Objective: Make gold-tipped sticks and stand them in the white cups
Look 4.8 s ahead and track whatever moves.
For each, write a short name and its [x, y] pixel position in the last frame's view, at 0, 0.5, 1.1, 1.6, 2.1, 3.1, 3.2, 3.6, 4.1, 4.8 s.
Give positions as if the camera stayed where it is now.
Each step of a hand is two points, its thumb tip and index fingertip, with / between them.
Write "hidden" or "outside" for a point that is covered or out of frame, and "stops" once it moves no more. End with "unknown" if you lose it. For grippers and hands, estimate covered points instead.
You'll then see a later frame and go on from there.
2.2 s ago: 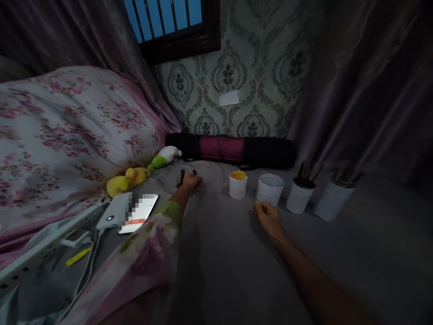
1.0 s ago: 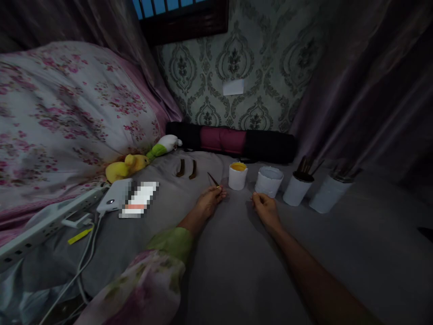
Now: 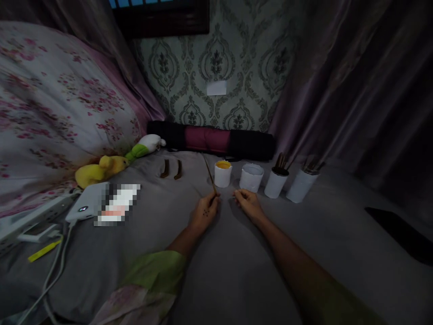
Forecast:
thin gold stick: [211, 178] [235, 172] [238, 184] stops
left hand: [219, 198]/[221, 195] [225, 205]/[232, 200] [226, 208]/[231, 205] [226, 206]/[232, 204] [228, 209]/[232, 204] [232, 211]/[235, 205] stops
right hand: [236, 191]/[232, 196] [235, 189]/[231, 190] [236, 193]/[230, 189] [234, 189]/[231, 191] [235, 188]/[232, 191] [238, 191]/[234, 192] [238, 191]/[234, 192] [237, 191]/[233, 193] [240, 178]/[238, 181] [248, 160]/[245, 165]

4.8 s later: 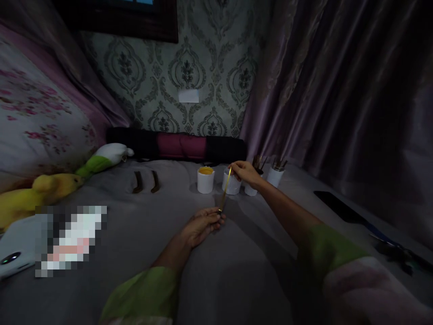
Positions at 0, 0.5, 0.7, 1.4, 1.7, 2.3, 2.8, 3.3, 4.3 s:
thin gold stick: [225, 189] [225, 190] [226, 187] [243, 159] [244, 158] [238, 164] [234, 168] stops
left hand: [221, 217]/[222, 210] [220, 216]/[220, 210] [218, 214]/[219, 209] [208, 208]/[211, 204] stops
right hand: [230, 164]/[228, 169] [230, 165]/[230, 169] [232, 161]/[232, 165] [256, 134]/[254, 137] [254, 130]/[253, 136] [243, 146]/[240, 149] [235, 153]/[233, 157] [233, 156]/[232, 159] [232, 158]/[231, 161]

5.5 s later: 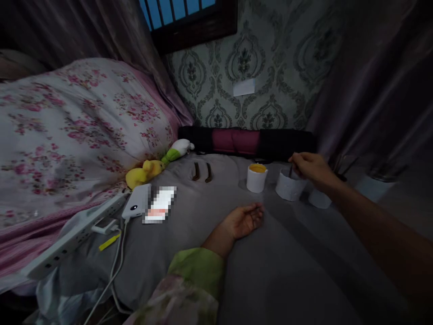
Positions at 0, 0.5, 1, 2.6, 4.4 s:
left hand: [256, 206]/[261, 205] [256, 206]/[261, 205] [258, 208]/[261, 205] [209, 174]/[209, 176] [211, 178]/[210, 177]
right hand: [291, 152]/[287, 163] [273, 185]/[272, 193] [271, 194]/[267, 202] stops

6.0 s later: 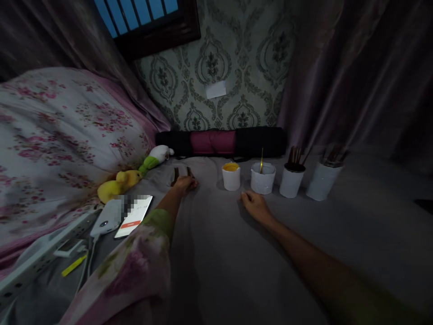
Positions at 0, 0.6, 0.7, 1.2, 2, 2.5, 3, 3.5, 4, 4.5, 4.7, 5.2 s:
thin gold stick: [192, 175] [195, 175] [198, 176] [210, 182] [214, 180] [221, 174] [235, 173] [248, 178] [252, 184] stops
left hand: [196, 180]/[195, 179] [199, 183]/[201, 181] [201, 184]/[203, 181] [216, 189]/[217, 186] [227, 196]/[228, 192] [229, 198]/[232, 193] [232, 203]/[237, 197] [234, 206]/[239, 200] [234, 209]/[240, 203] [233, 208]/[239, 204] [232, 205]/[239, 202] [240, 203]/[245, 205]
right hand: [242, 193]/[240, 201] [242, 193]/[240, 201] [242, 193]/[241, 201] [243, 193]/[241, 202] [243, 193]/[241, 201] [243, 193]/[240, 200] [245, 190]/[240, 195] [246, 189]/[239, 192] [244, 190]/[239, 194] [245, 190]/[240, 194] [246, 189]/[242, 192] [246, 189]/[245, 195]

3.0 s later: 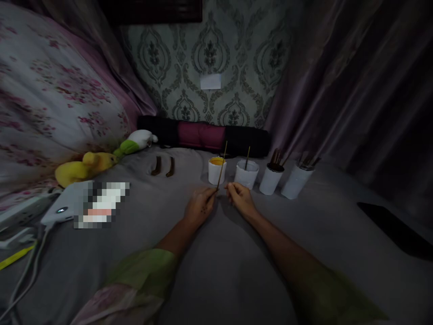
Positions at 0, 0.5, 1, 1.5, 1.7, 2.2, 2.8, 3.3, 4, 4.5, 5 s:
thin gold stick: [222, 166] [234, 172] [237, 179] [238, 179] [238, 180] [236, 181] [238, 180] [237, 181] [236, 184] [237, 182] [238, 177]
left hand: [216, 195]/[221, 190] [217, 198]/[223, 193] [217, 201]/[224, 196] [216, 200]/[222, 197] [216, 197]/[222, 195] [224, 196]/[228, 198] [230, 209]/[233, 202] [230, 210]/[232, 203] [229, 209]/[231, 202] [229, 209]/[231, 202] [225, 204]/[228, 200]
right hand: [230, 184]/[224, 188] [232, 182]/[224, 185] [229, 183]/[224, 187] [230, 183]/[225, 187] [232, 183]/[226, 186] [232, 182]/[229, 188] [231, 185]/[231, 193] [231, 183]/[232, 190] [244, 162]/[240, 169] [245, 154]/[244, 161] [248, 150]/[247, 157]

